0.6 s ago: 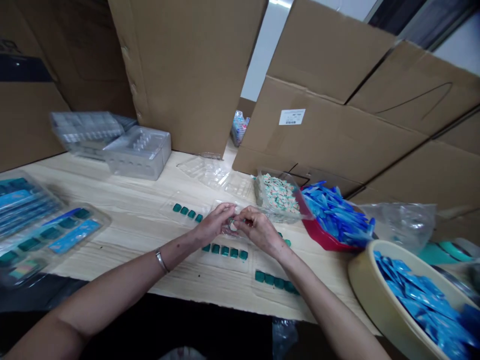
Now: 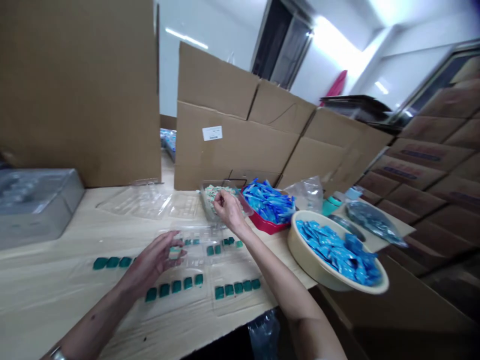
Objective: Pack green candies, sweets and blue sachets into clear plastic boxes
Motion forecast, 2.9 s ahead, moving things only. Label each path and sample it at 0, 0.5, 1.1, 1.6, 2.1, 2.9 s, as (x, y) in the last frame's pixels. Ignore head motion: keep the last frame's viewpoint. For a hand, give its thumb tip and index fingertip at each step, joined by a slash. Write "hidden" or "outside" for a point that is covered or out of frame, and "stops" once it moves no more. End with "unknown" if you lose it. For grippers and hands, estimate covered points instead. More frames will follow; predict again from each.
clear plastic compartment box: (193, 248) (196, 247) (198, 249) (190, 249) (194, 250) (179, 235)
small white and green packet: (175, 253) (176, 256) (178, 256) (176, 257) (177, 257) (152, 246)
blue stick sachet: hidden hidden (209, 221) (195, 231) (194, 233) (170, 218)
left hand: (176, 239)/(180, 233) (179, 238)/(181, 234) (177, 241)/(185, 238) (178, 245)/(184, 238) (178, 243)/(186, 239) (150, 231)/(158, 227)
right hand: (211, 207)/(208, 203) (253, 194)/(253, 197) (210, 222)/(215, 214) (302, 212)/(303, 212) unknown

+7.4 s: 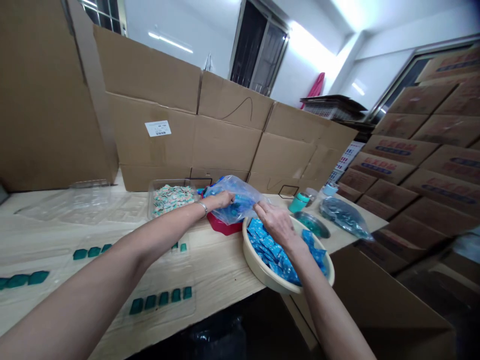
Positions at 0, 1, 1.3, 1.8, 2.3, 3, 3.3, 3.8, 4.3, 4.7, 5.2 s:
clear plastic bag: (236, 198) (212, 204) stops
clear tray of green candies: (19, 281) (19, 281) (15, 281) (17, 281) (8, 286) (7, 284) outside outside outside outside outside
right hand: (260, 209)/(256, 212) outside/(12, 289) outside outside outside outside/(1, 300) outside outside outside outside outside

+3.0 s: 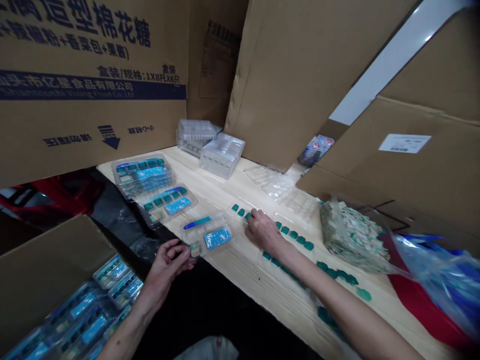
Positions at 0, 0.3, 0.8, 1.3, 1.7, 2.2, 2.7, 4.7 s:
clear plastic compartment box: (206, 236) (205, 241) (207, 241) (208, 247) (208, 247) (210, 241) (190, 227) (223, 224)
small white and green packet: (195, 249) (191, 256) (193, 253) (191, 255) (189, 257) (197, 250) (174, 240) hidden
blue stick sachet: (197, 223) (197, 227) (199, 226) (199, 228) (200, 229) (203, 224) (179, 209) hidden
light blue sachet: (217, 238) (216, 245) (218, 244) (217, 251) (217, 251) (220, 243) (202, 229) (191, 210)
clear tray of green candies: (247, 216) (248, 208) (242, 215) (233, 220) (224, 216) (212, 231) (189, 216) (218, 216)
left hand: (190, 250)/(180, 241) (184, 254)/(177, 244) (183, 249)/(172, 234) (216, 221)/(223, 212) (167, 238)/(165, 229) (186, 245)/(179, 233) (165, 235)/(160, 220) (299, 180)/(297, 180)
right hand: (248, 226)/(249, 226) (250, 220)/(246, 220) (250, 222)/(245, 224) (245, 231)/(239, 223) (241, 209)/(236, 198) (225, 220)/(227, 207) (211, 205)/(211, 198) (359, 256)/(352, 238)

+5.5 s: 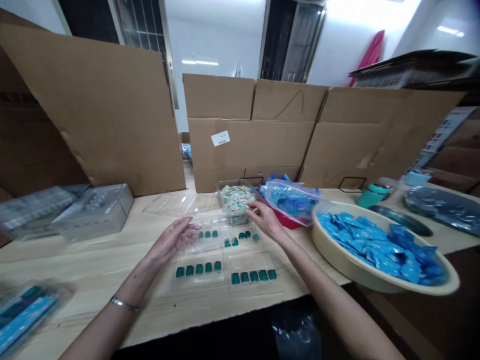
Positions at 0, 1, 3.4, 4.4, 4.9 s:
clear plastic compartment box: (206, 232) (208, 231) hidden (199, 231) (194, 235)
small white and green packet: hidden hidden (244, 200) (197, 232) (195, 240)
right hand: (245, 212)/(244, 207) (253, 199)/(249, 202) (242, 203)/(245, 204) (199, 233)/(198, 235) (198, 236)/(194, 240)

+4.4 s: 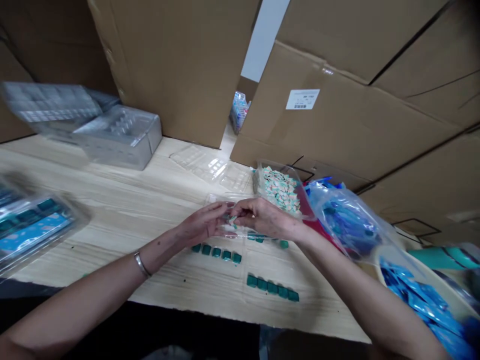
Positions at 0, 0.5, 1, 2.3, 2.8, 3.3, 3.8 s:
clear plastic compartment box: (234, 218) (228, 222) (228, 220) (244, 219) (245, 223) (247, 218) (227, 216)
small white and green packet: (232, 219) (227, 227) (227, 224) (228, 224) (226, 224) (229, 223) hidden
small white and green packet: hidden hidden hidden hidden (290, 201) (282, 200) (225, 221)
right hand: (235, 222)/(232, 222) (231, 224)/(225, 226) (229, 223)/(229, 222) (289, 195)/(284, 197) (293, 209)/(289, 207) (281, 202)/(283, 202) (229, 223)/(226, 227)

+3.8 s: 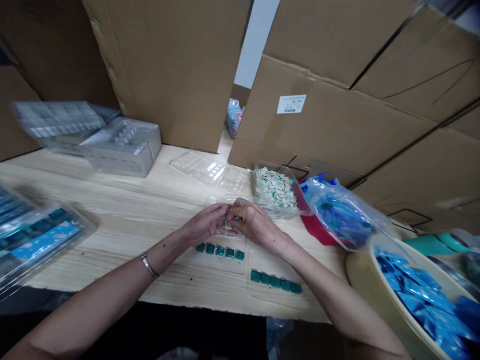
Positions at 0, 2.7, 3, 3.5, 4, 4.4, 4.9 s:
clear plastic compartment box: (229, 215) (246, 226) (245, 233) (244, 226) (247, 233) (249, 233) (197, 219)
small white and green packet: hidden (227, 226) (227, 233) (228, 226) (228, 232) (230, 232) (168, 227)
blue stick sachet: hidden (332, 222) (257, 218) (252, 212) (253, 218) (253, 216) (196, 198)
light blue sachet: hidden hidden hidden hidden (456, 294) (261, 241) (208, 223)
left hand: (227, 208)/(235, 208) (229, 212)/(236, 212) (231, 216)/(240, 216) (232, 214)/(238, 211) (233, 218)/(241, 216) (233, 217)/(242, 215) (167, 210)/(180, 205)
right hand: (230, 221)/(228, 225) (328, 217)/(325, 214) (275, 228)/(269, 220) (415, 276)/(399, 267) (434, 269)/(425, 271) (267, 241)/(261, 233) (228, 301)/(229, 254)

